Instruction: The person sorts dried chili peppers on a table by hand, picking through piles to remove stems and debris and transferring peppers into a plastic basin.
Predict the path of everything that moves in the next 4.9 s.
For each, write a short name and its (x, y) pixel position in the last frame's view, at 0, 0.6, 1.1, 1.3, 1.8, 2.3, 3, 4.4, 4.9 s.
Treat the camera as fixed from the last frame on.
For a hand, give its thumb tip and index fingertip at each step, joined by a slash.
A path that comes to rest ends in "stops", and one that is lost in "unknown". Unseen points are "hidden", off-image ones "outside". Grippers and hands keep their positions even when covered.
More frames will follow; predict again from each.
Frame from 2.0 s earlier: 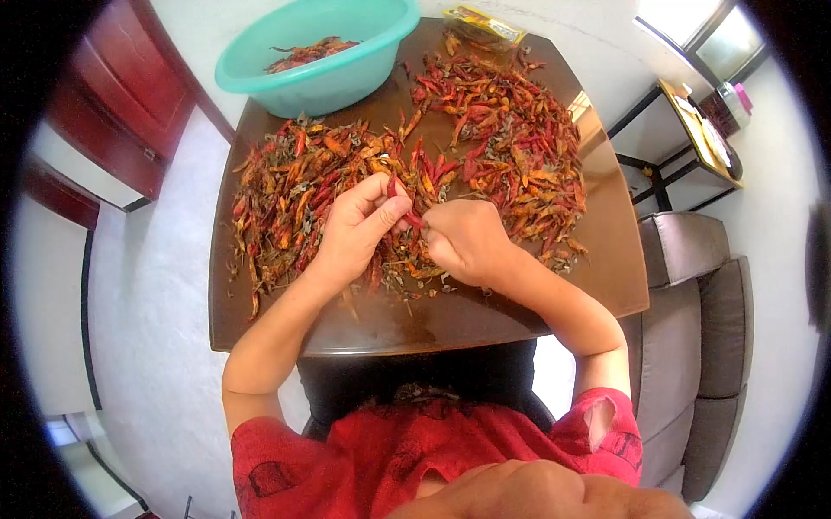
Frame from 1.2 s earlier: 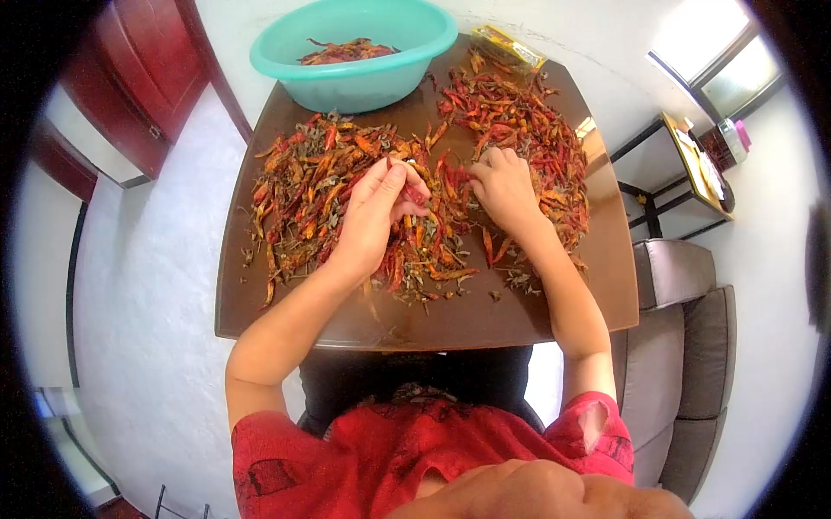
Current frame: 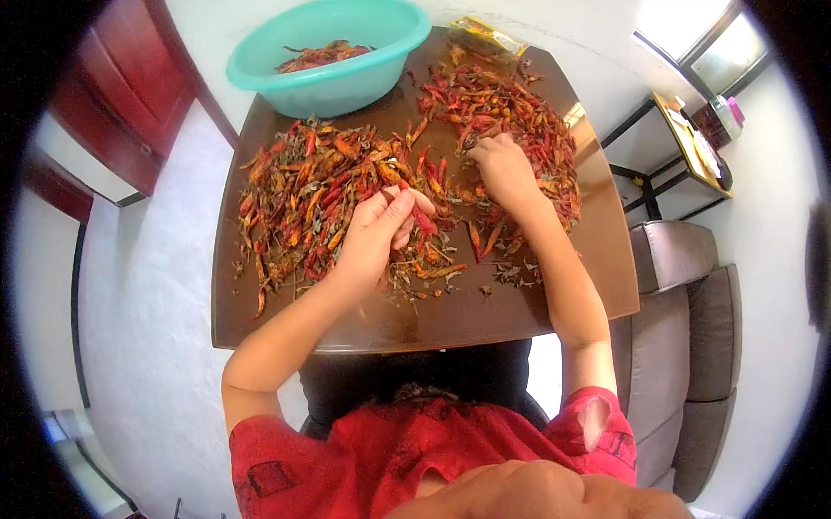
handful of dried red chilies: (414, 213) (416, 232) (420, 227) (427, 232) (404, 212) (393, 217) (395, 217) (388, 190) (343, 182)
left hand: (407, 192)/(426, 214) (416, 200)/(440, 212) (435, 220)/(432, 233) (439, 226)/(437, 231) (433, 221)/(411, 223) (408, 190)/(410, 214) (408, 191)/(413, 211) (403, 184)/(408, 190) (335, 146)/(351, 156)
right hand: (484, 163)/(474, 154) (442, 193)/(433, 204) (442, 209)/(441, 214) (441, 196)/(447, 210) (488, 139)/(474, 129) (474, 139)/(466, 158) (475, 134)/(479, 137) (432, 222)/(436, 238) (504, 160)/(502, 180)

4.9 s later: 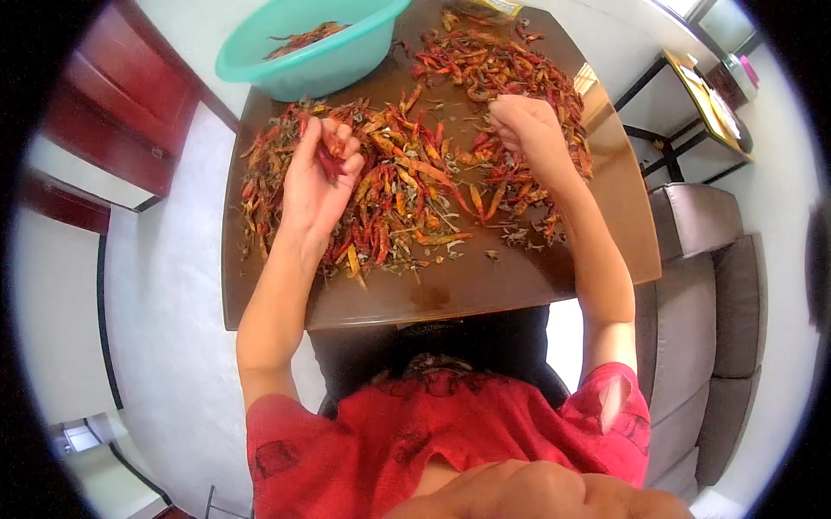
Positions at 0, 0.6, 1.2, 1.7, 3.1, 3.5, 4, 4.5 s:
handful of dried red chilies: (327, 154) (349, 156) (414, 157) (499, 185) (490, 97) (483, 88) (475, 99) (454, 107)
left hand: (315, 121)/(332, 128) (356, 130)/(358, 138) (439, 155)/(442, 151) (505, 194)/(514, 181) (522, 108)/(512, 96) (510, 87)/(510, 77) (514, 105)/(509, 88) (459, 81)/(461, 92)
right hand: (491, 113)/(492, 135) (463, 144)/(463, 154) (597, 97)/(596, 100) (571, 118)/(569, 116) (523, 128)/(529, 154) (548, 94)/(543, 109) (518, 111)/(518, 123) (476, 165)/(476, 160)

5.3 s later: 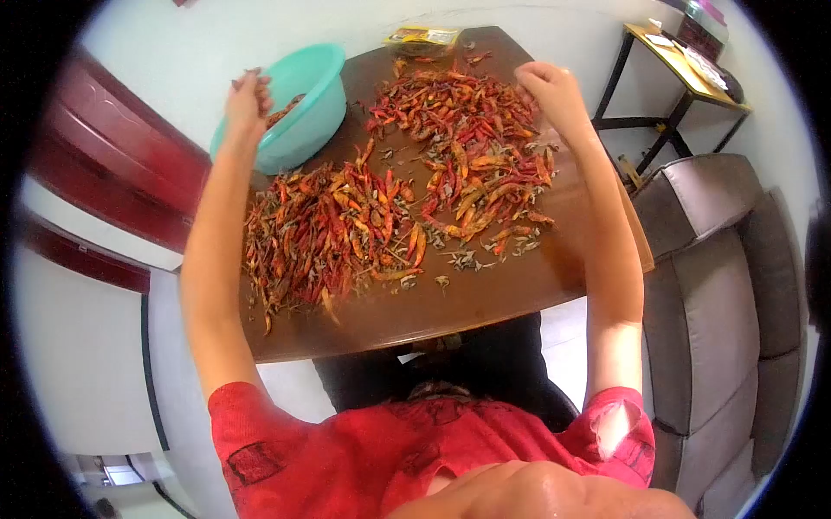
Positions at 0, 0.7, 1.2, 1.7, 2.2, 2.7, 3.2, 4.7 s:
left hand: (258, 73)/(262, 71) (450, 118)/(449, 101) (435, 133)/(426, 122) (437, 95)/(414, 82) (486, 96)/(483, 87) (416, 242)/(417, 216) (378, 208)/(377, 199) (350, 205)/(348, 210)
right hand: (520, 75)/(514, 79) (493, 227)/(487, 225) (520, 163)/(526, 165) (525, 106)/(542, 91) (522, 107)/(526, 101) (511, 106)/(507, 97) (476, 199)/(488, 193) (470, 216)/(471, 210)

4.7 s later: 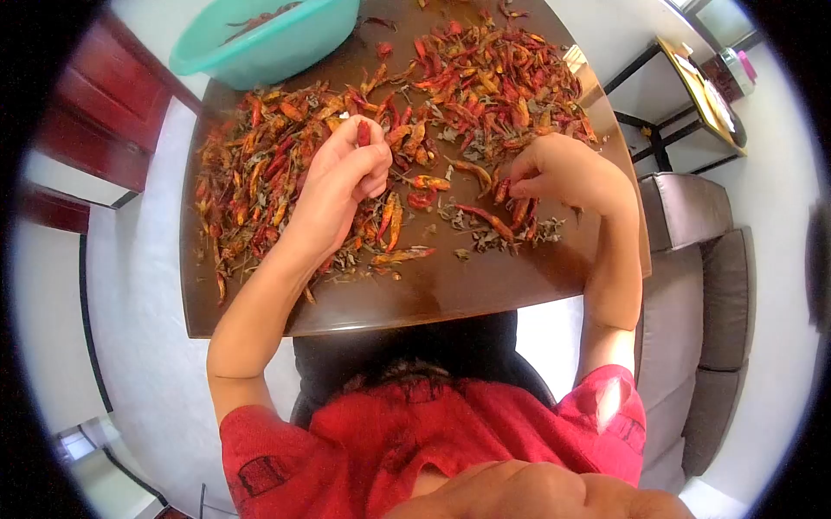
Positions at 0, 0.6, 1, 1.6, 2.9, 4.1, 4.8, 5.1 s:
handful of dried red chilies: (364, 134) (395, 156) (412, 180) (377, 177) (338, 132) (402, 191) (354, 169) (353, 171)
left hand: (383, 144)/(375, 150) (412, 165)/(424, 159) (439, 185)/(432, 190) (380, 137)/(391, 143) (366, 123)/(378, 123) (427, 192)/(430, 201) (366, 125)/(366, 154) (365, 126)/(368, 153)
right hand: (518, 189)/(515, 181) (493, 140)/(490, 146) (442, 156)/(443, 153) (472, 172)/(480, 175) (430, 173)/(424, 167) (453, 141)/(461, 160) (495, 84)/(485, 76) (448, 73)/(432, 68)

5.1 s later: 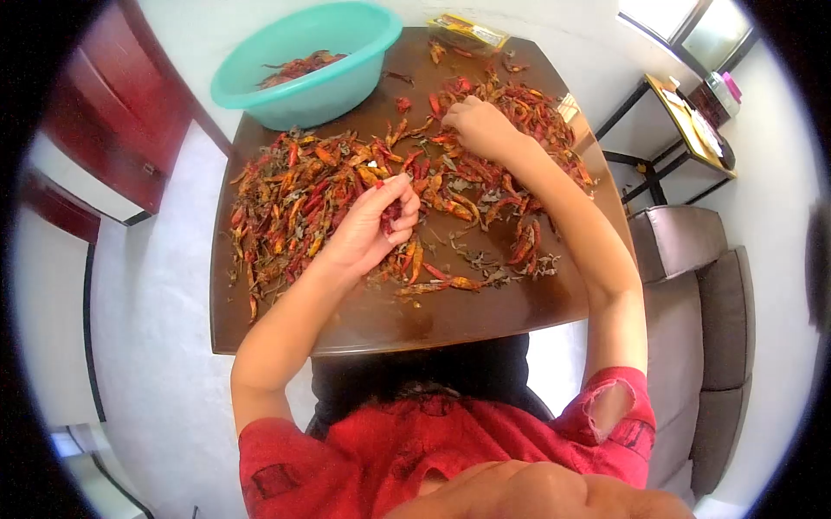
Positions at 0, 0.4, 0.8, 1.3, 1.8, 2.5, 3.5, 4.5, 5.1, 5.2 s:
handful of dried red chilies: (390, 213) (390, 218) (394, 212) (380, 205) (382, 203) (343, 182) (401, 202) (357, 179) (393, 214) (394, 215)
long orange-red dried chili: hidden hidden hidden hidden hidden hidden hidden (417, 200) (406, 161) (403, 168)
slender orange-red dried chili: hidden (462, 111) (430, 186) (423, 194) (423, 189) hidden hidden hidden hidden hidden
left hand: (400, 176)/(402, 199) (406, 182)/(416, 197) (417, 187)/(430, 188) (405, 177)/(416, 177) (399, 175)/(411, 177) (342, 148)/(354, 154) (425, 200)/(428, 203) (357, 150)/(362, 160) (407, 177)/(417, 174) (411, 179)/(418, 180)
right hand: (460, 130)/(447, 125) (475, 130)/(476, 132) (446, 190)/(438, 206) (449, 196)/(442, 207) (444, 191)/(447, 209) (455, 225)/(469, 223) (428, 221)/(435, 240) (440, 177)/(437, 168) (442, 187)/(438, 204) (434, 198)/(431, 213)

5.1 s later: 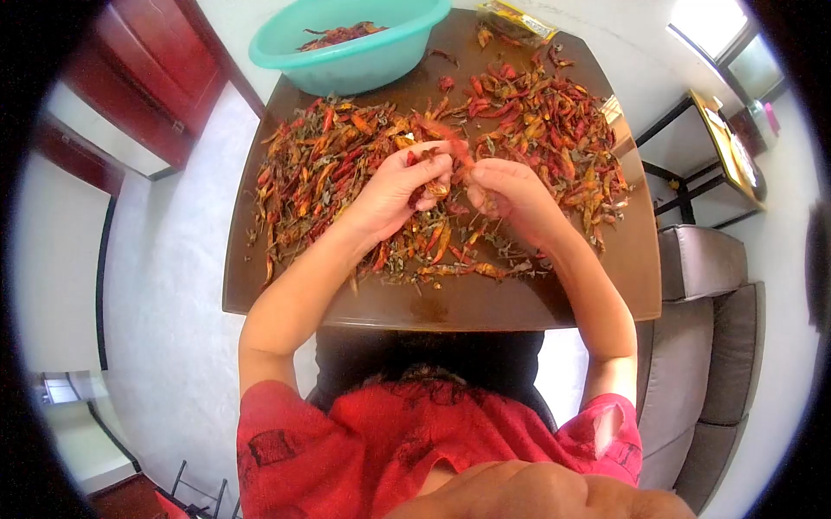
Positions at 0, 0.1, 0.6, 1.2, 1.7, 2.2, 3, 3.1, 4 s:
handful of dried red chilies: (426, 189) (427, 191) (416, 171) (423, 185) (330, 29) hidden hidden hidden hidden
long orange-red dried chili: (445, 136) (442, 143) (443, 177) (455, 215) (431, 200) (435, 258) (440, 258) stops
left hand: (445, 153)/(455, 152) (449, 156)/(456, 159) (415, 135)/(429, 141) (433, 150)/(441, 159) outside/(335, 3) (426, 4)/outside (479, 78)/(474, 71) (476, 85)/(472, 73) (487, 93)/(488, 94)
right hand: (480, 169)/(474, 185) (470, 179)/(465, 194) (458, 196)/(458, 216) (476, 246)/(498, 247) (476, 233)/(479, 226) (462, 253)/(472, 247) (470, 239)/(481, 235) (472, 234)/(482, 232) (536, 148)/(531, 151)

